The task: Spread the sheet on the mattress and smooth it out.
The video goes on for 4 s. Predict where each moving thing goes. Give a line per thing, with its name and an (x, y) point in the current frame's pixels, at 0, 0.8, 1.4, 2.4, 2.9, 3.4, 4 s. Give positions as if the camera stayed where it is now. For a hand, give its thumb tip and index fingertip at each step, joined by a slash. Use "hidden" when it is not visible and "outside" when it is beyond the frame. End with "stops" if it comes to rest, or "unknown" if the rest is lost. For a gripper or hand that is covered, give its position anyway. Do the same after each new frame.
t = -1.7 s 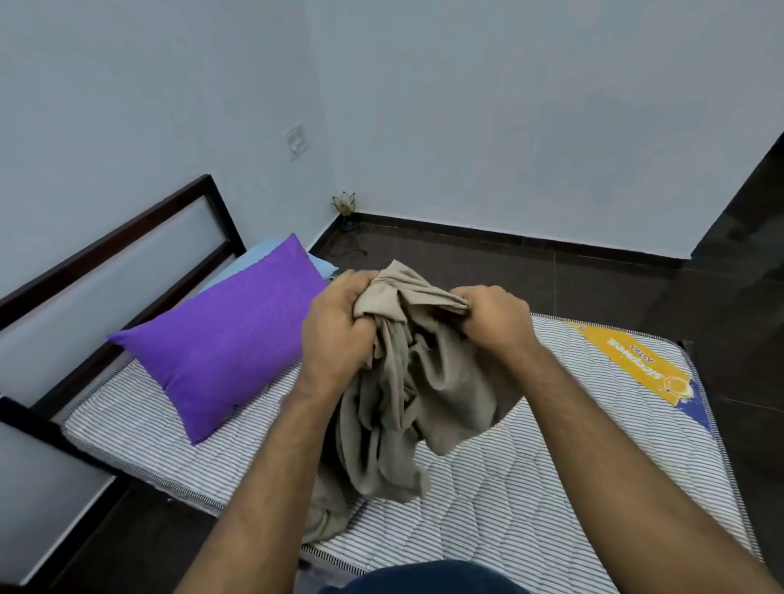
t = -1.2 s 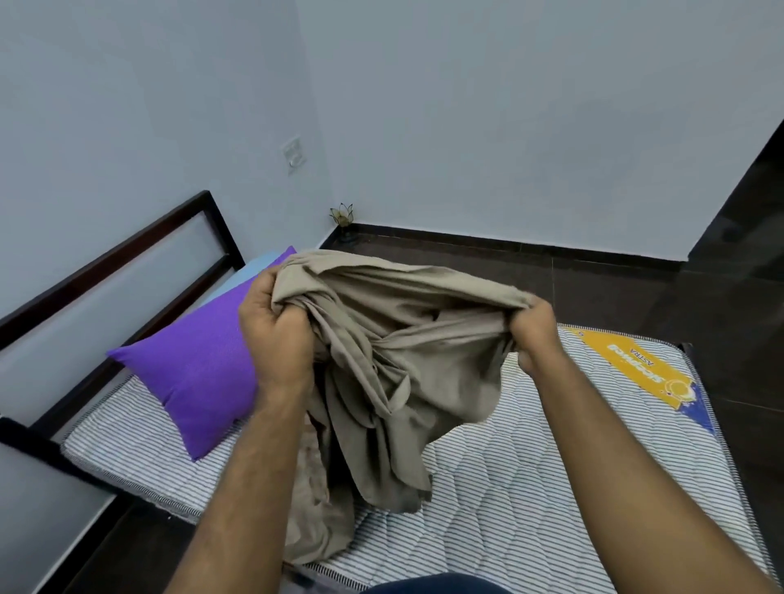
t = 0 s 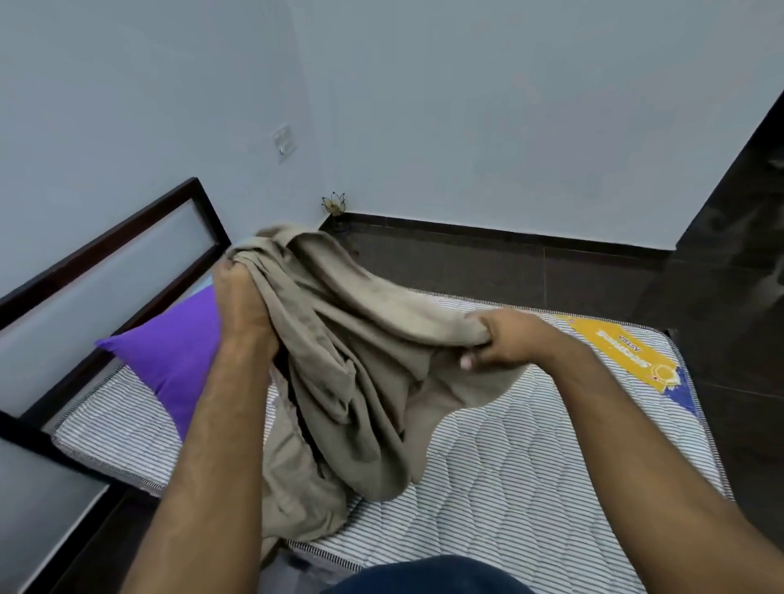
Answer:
khaki bed sheet: (355, 374) (396, 412) (401, 403) (397, 391) (385, 391) (407, 418) (376, 396)
left hand: (247, 257)/(266, 250) (346, 292)/(350, 269) (353, 295)/(356, 295) (336, 342)/(331, 330) (187, 290)/(194, 279) (398, 347)/(390, 312) (225, 259)/(218, 244)
right hand: (463, 365)/(463, 338) (473, 329)/(458, 327) (481, 307)/(456, 289) (491, 296)/(480, 274) (513, 303)/(507, 297) (432, 314)/(417, 311) (480, 320)/(464, 323)

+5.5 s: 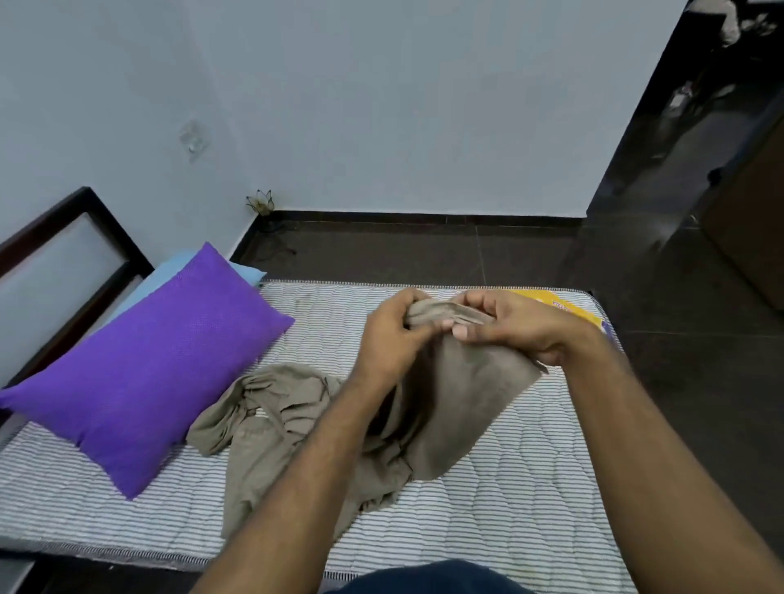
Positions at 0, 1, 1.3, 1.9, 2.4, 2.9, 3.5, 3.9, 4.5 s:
khaki bed sheet: (398, 423) (639, 488) outside outside outside (753, 308) (655, 250) (618, 262) (631, 207)
left hand: (452, 320)/(435, 306) (633, 327)/(632, 339) outside outside outside (753, 196)/(757, 202) (632, 199)/(623, 197) (597, 243)/(595, 250) (660, 192)/(640, 197)
right hand: (455, 335)/(445, 323) (763, 413)/(745, 430) outside outside outside (773, 237)/outside (643, 200)/(641, 206) (602, 188)/(598, 198) (568, 191)/(568, 197)

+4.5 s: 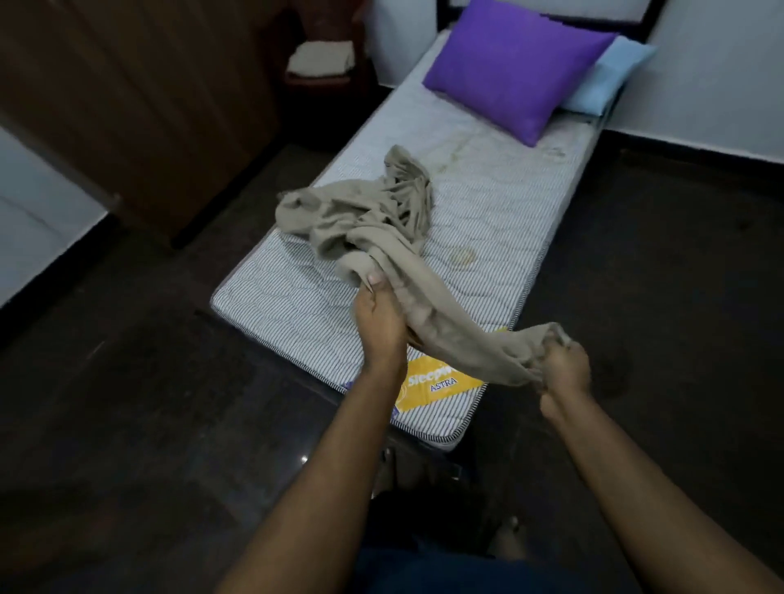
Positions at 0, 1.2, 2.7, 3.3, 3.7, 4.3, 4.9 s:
khaki bed sheet: (386, 245) (368, 273) (295, 254) (349, 255) (346, 255) (392, 265) (350, 245)
left hand: (373, 270)/(393, 261) (460, 391)/(475, 390) (342, 245)/(347, 250) (362, 247)/(367, 259) (325, 151)/(335, 169) (402, 214)/(421, 201) (373, 157)/(378, 169)
right hand: (555, 331)/(546, 334) (449, 300)/(444, 317) (340, 220)/(333, 217) (385, 186)/(384, 188) (434, 150)/(431, 158) (441, 167)/(433, 167) (413, 190)/(403, 180)

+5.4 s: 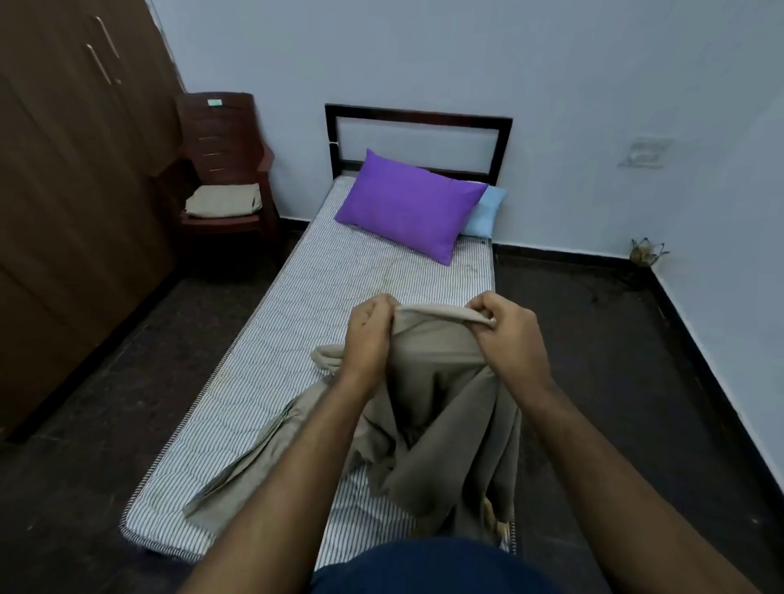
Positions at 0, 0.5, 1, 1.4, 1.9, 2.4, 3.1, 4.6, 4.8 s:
khaki bed sheet: (410, 416) (449, 378) (417, 360) (422, 388) (422, 376) (400, 327) (396, 394) (381, 363) (382, 380)
left hand: (390, 301)/(394, 320) (332, 364)/(345, 360) (377, 225)/(396, 213) (392, 247)/(386, 262) (321, 327)/(332, 327) (305, 174)/(318, 177) (385, 257)/(356, 283) (242, 252)/(253, 257) (268, 296)/(281, 300)
right hand: (465, 317)/(466, 316) (552, 238)/(538, 229) (494, 278)/(476, 272) (427, 312)/(420, 307) (425, 272)/(433, 292) (484, 205)/(471, 196) (376, 318)/(365, 295) (444, 257)/(438, 266) (440, 270)/(428, 274)

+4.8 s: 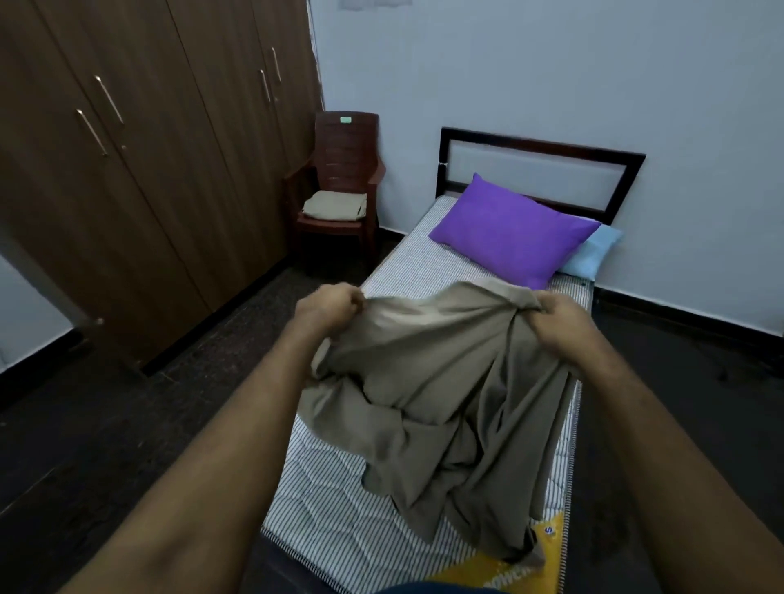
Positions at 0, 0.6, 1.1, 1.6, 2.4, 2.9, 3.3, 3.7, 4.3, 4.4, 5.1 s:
khaki bed sheet: (441, 404) (432, 429) (430, 423) (428, 417) (428, 455) (426, 464) (434, 471) (430, 479) (457, 341) (474, 278) (423, 330)
left hand: (353, 299)/(363, 305) (444, 287)/(421, 313) (431, 303)/(436, 301) (407, 352)/(404, 308) (355, 386)/(361, 379) (325, 433)/(315, 429) (386, 450)/(382, 435) (417, 474)/(401, 441) (430, 285)/(425, 296) (412, 216)/(412, 222) (343, 302)/(331, 313)
right hand: (524, 307)/(510, 309) (457, 360)/(461, 298) (446, 327)/(443, 304) (452, 322)/(455, 321) (485, 467)/(500, 456) (469, 488)/(482, 474) (463, 452)/(474, 446) (437, 484)/(451, 479) (468, 307)/(478, 299) (522, 247)/(523, 233) (463, 298)/(488, 331)

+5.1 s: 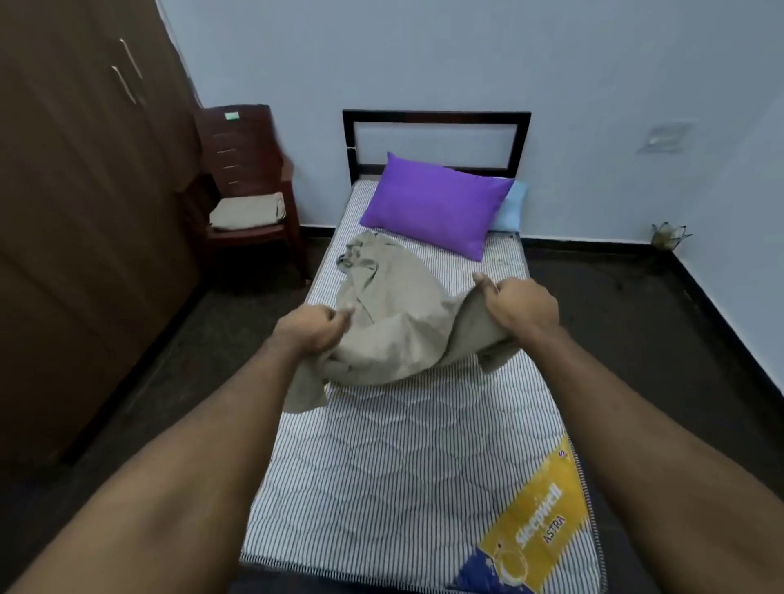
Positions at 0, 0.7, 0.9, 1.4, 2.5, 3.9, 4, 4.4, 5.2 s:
khaki bed sheet: (398, 318) (372, 391) (380, 393) (380, 393) (380, 393) (395, 391) (402, 395) (411, 395) (441, 444)
left hand: (353, 310)/(335, 326) (398, 452)/(378, 443) (423, 449)/(406, 441) (499, 456)/(479, 451) (595, 443)/(575, 448) (535, 476)/(534, 482) (544, 478)/(543, 490) (554, 476)/(564, 493) (636, 590)/(665, 588)
right hand: (479, 273)/(500, 299) (461, 455)/(474, 473) (473, 446)/(482, 460) (558, 456)/(564, 464) (591, 413)/(588, 416) (540, 455)/(544, 449) (545, 458)/(549, 452) (570, 473)/(565, 465) (603, 524)/(591, 518)

